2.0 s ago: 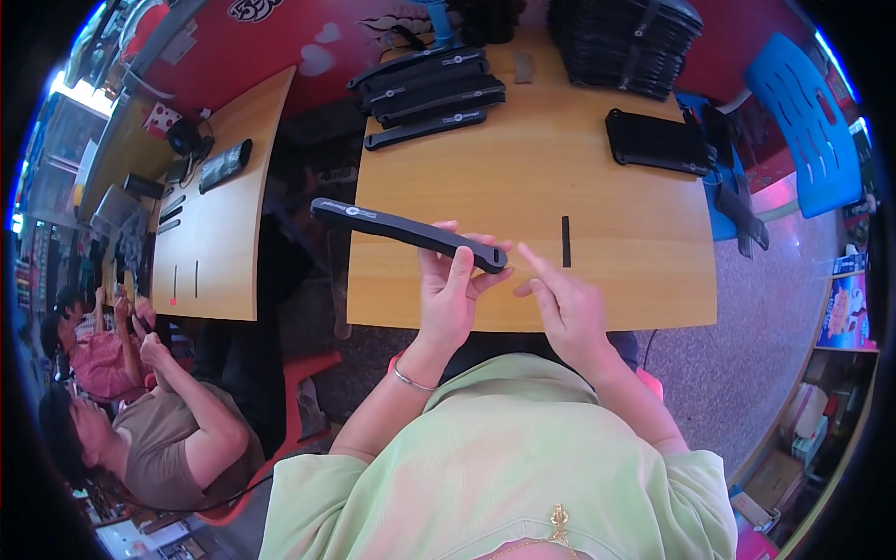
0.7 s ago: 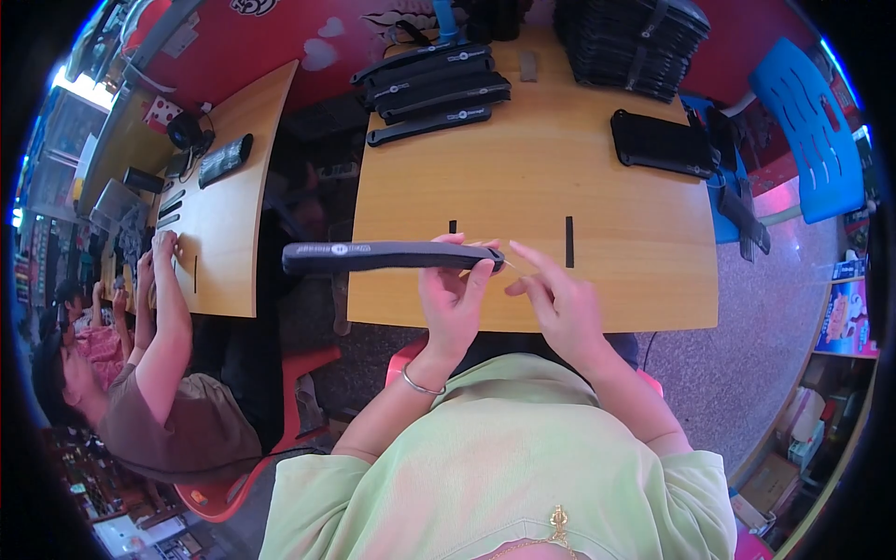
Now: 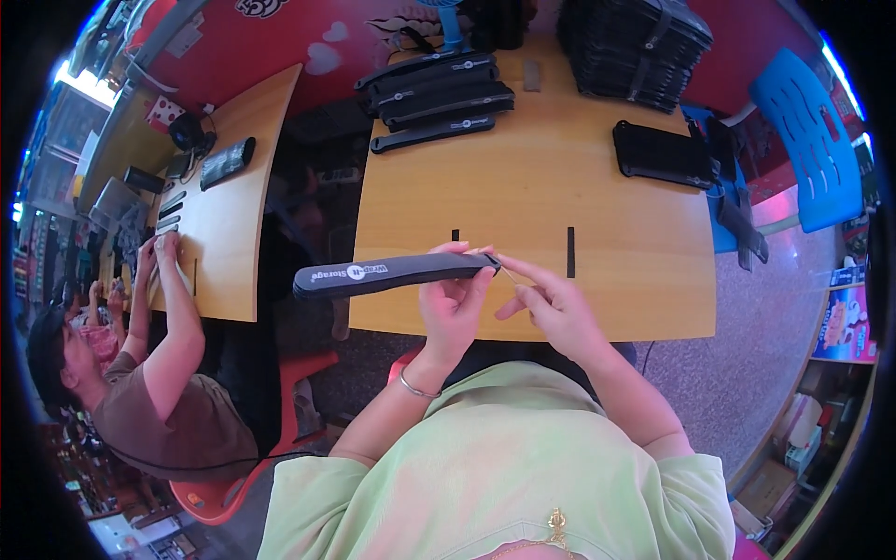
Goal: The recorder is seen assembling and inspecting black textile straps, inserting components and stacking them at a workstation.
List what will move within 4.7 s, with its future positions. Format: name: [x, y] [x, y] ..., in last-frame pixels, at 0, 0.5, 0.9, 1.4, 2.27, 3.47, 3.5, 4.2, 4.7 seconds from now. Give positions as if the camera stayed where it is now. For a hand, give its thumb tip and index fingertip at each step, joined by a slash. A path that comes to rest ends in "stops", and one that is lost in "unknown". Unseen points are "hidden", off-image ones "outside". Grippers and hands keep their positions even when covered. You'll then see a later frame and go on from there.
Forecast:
bundle of black straps: [395, 273] [402, 236] [393, 240] [383, 255] [425, 206] [478, 235] [481, 238] [416, 223] [410, 220]
thin wooden pick: [515, 279] [511, 276] [508, 273] [503, 270] hidden [525, 212] [532, 208] [616, 166] [615, 136]
left hand: [488, 265]/[467, 239] [474, 252]/[460, 231] [480, 255]/[462, 230] [479, 256]/[456, 230] [484, 252]/[467, 202] [495, 332]/[498, 309] [494, 336]/[497, 314] [447, 275]/[456, 264] [441, 272]/[449, 261]
right hand: [525, 291]/[508, 252] [526, 288]/[503, 250] [527, 284]/[505, 245] [512, 277]/[497, 238] [511, 268]/[500, 259] [569, 223]/[555, 207] [575, 219]/[560, 202] [611, 191]/[618, 162] [617, 159]/[624, 138]

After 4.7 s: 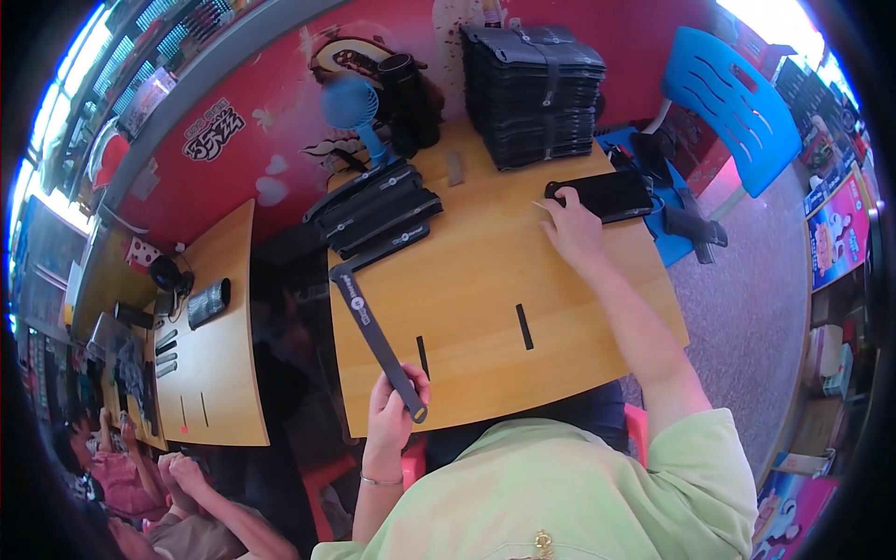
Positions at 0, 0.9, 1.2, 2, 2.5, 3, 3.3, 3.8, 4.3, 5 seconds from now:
bundle of black straps: [377, 343] [452, 350] [368, 378] [451, 171] [423, 178] [404, 294] [388, 304] [378, 311] [416, 338] [382, 329]
single black strap with logo: hidden [502, 279] [532, 185] [527, 248] [530, 248] [508, 256] stops
thin wooden pick: [540, 206] hidden hidden hidden hidden [495, 320] hidden hidden hidden hidden
left hand: [414, 380]/[418, 369] [440, 393]/[449, 393] [381, 411]/[390, 411] [462, 199]/[458, 196] [444, 204]/[447, 209] [449, 305]/[440, 281] [451, 315]/[430, 290] [456, 318]/[428, 296] [466, 318]/[444, 300] [454, 316]/[426, 288]
right hand: [548, 226]/[549, 204] [516, 247]/[511, 246] [553, 173]/[547, 168] [565, 298]/[567, 279] [564, 294]/[567, 278] [519, 328]/[501, 300] [502, 335]/[476, 309] [500, 335]/[472, 309] [492, 328]/[475, 300] [483, 320]/[469, 300]

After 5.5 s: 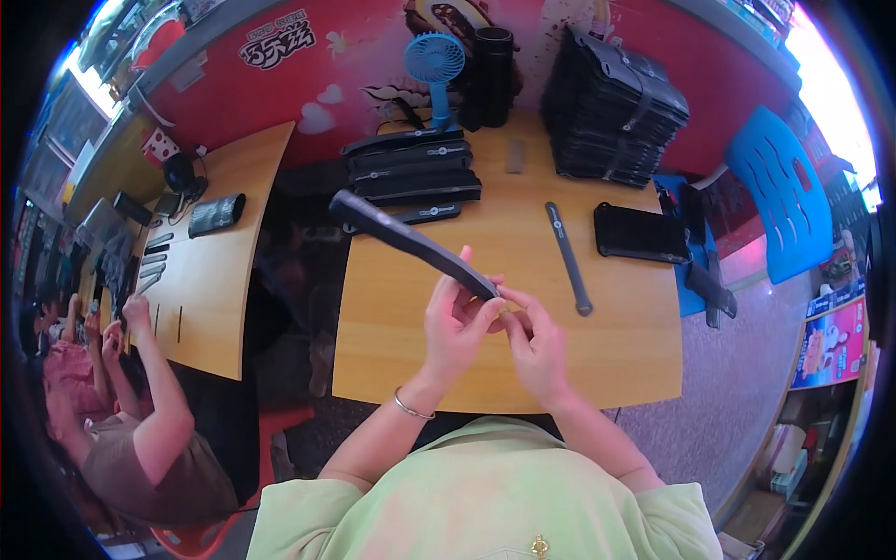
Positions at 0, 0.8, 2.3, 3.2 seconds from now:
bundle of black straps: [417, 245] [453, 260] [423, 358] [415, 293]
single black strap with logo: hidden hidden [545, 273] [575, 245]
left hand: [500, 298]/[470, 247] [497, 322]/[496, 280] [384, 401]/[399, 392] [400, 329]/[433, 325]
right hand: [513, 312]/[508, 285] [509, 329]/[506, 301] [607, 227]/[598, 223] [579, 278]/[579, 266]

